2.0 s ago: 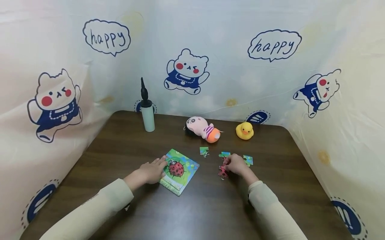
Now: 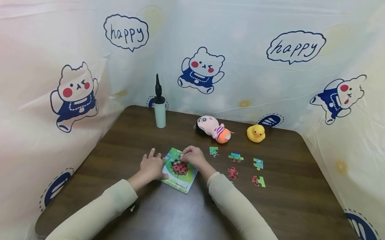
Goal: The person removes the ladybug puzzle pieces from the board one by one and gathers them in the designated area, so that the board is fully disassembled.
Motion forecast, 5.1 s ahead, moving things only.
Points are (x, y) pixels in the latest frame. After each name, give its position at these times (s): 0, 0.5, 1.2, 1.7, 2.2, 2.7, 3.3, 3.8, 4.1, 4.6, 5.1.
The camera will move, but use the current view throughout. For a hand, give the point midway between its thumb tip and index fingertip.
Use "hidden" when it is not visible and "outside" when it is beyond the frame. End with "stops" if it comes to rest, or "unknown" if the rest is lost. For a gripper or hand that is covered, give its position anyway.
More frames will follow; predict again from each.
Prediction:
green puzzle piece with ladybug head: (177, 159) (214, 165) stops
light green and white corner puzzle piece: (185, 187) (185, 187) (185, 187) (185, 187) hidden hidden hidden hidden hidden (186, 174) (231, 174)
left hand: (161, 168) (168, 173) (170, 183) (168, 180) (158, 178) (161, 173) (167, 177) stops
right hand: (177, 157) (209, 162) (211, 164) (208, 159) (167, 179) (178, 179) (180, 177) (180, 179) (180, 177) (180, 172) (227, 171)

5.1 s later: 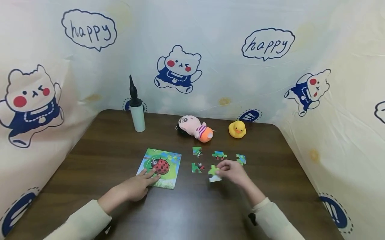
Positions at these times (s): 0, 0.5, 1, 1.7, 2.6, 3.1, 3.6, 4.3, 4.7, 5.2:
light green and white corner puzzle piece: (214, 174) (243, 188) (247, 193) stops
green and white edge puzzle piece: (158, 182) (158, 182) (158, 182) (158, 182) (158, 182) (158, 182) (158, 182) (158, 182) (156, 183) (186, 171)
left hand: (148, 184) (149, 184) (149, 184) (149, 184) (142, 181) (142, 184) stops
right hand: (211, 171) (240, 185) (243, 191) (244, 187) (186, 175) (157, 177) (154, 185) (157, 177) (153, 175) (185, 167)

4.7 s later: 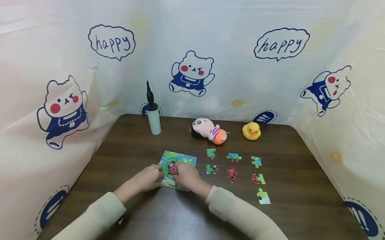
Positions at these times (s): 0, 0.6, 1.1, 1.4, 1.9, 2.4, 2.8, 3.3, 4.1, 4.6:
green and white edge puzzle piece: (172, 182) (201, 170) (230, 192) (233, 195) (234, 196) (231, 200) (231, 200) (231, 200) (231, 200) hidden
white and green corner puzzle piece: (164, 180) (164, 180) (164, 180) (164, 180) (164, 180) (164, 180) (164, 180) (164, 180) (161, 177) (185, 171)
left hand: (157, 183) (157, 183) (158, 183) (158, 182) (158, 180) (155, 175) stops
right hand: (169, 175) (199, 168) (229, 186) (232, 190) (230, 189) (209, 176) (187, 175) (165, 180) (162, 177) (180, 167)

